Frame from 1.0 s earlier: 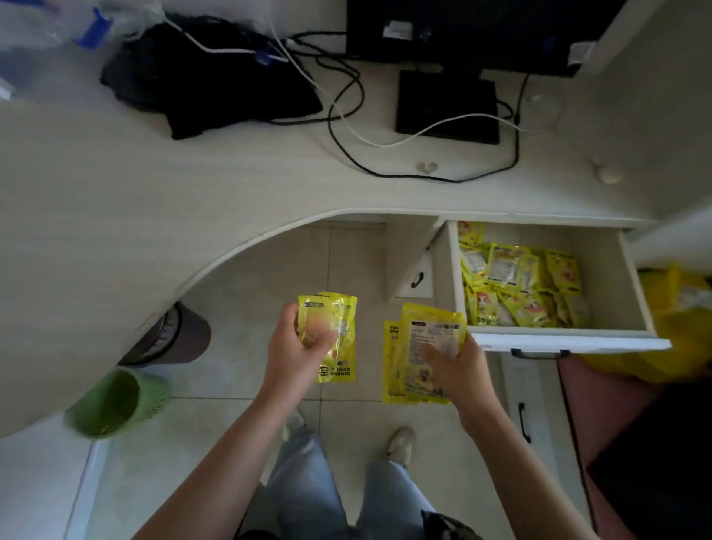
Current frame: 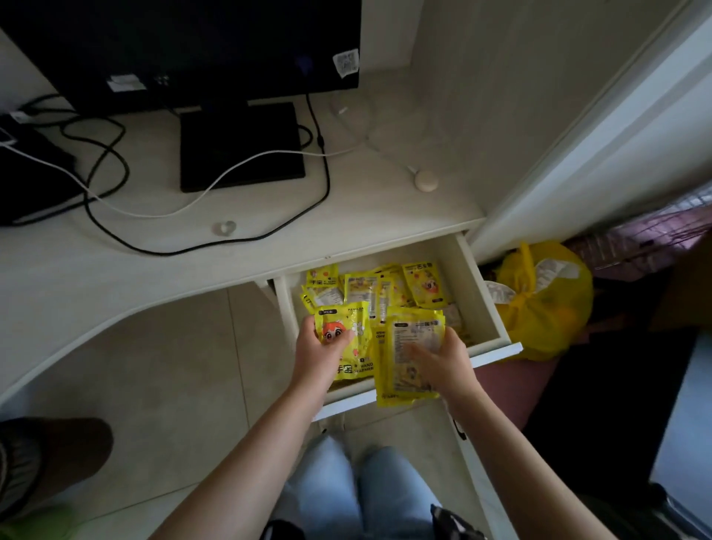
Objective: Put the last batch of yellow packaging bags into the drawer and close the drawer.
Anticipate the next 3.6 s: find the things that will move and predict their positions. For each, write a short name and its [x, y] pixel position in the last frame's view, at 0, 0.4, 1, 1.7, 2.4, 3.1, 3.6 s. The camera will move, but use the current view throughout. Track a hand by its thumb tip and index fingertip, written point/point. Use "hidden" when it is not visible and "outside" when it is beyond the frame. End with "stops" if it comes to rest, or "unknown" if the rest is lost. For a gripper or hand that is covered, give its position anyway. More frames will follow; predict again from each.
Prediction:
bunch of yellow cartoon packets: [344, 340] [364, 311] [371, 285] [366, 292] stops
bunch of yellow packets with white labels: [409, 356] [423, 305] [412, 285] [420, 288] [418, 280] stops
white drawer with black handle: [395, 321] [395, 321] [395, 321] [395, 321] [395, 321] [392, 320] [384, 297]
left hand: [354, 327]/[327, 319] [368, 299]/[335, 295] [372, 278]/[347, 268] [356, 313]/[342, 302] [364, 418]/[370, 422] [357, 398]/[356, 397] [344, 361]/[344, 362]
right hand: [406, 345]/[416, 337] [420, 292]/[426, 288] [414, 263]/[417, 266] [439, 279]/[432, 272] [474, 372]/[469, 379] [468, 363]/[469, 358] [454, 327]/[455, 323]

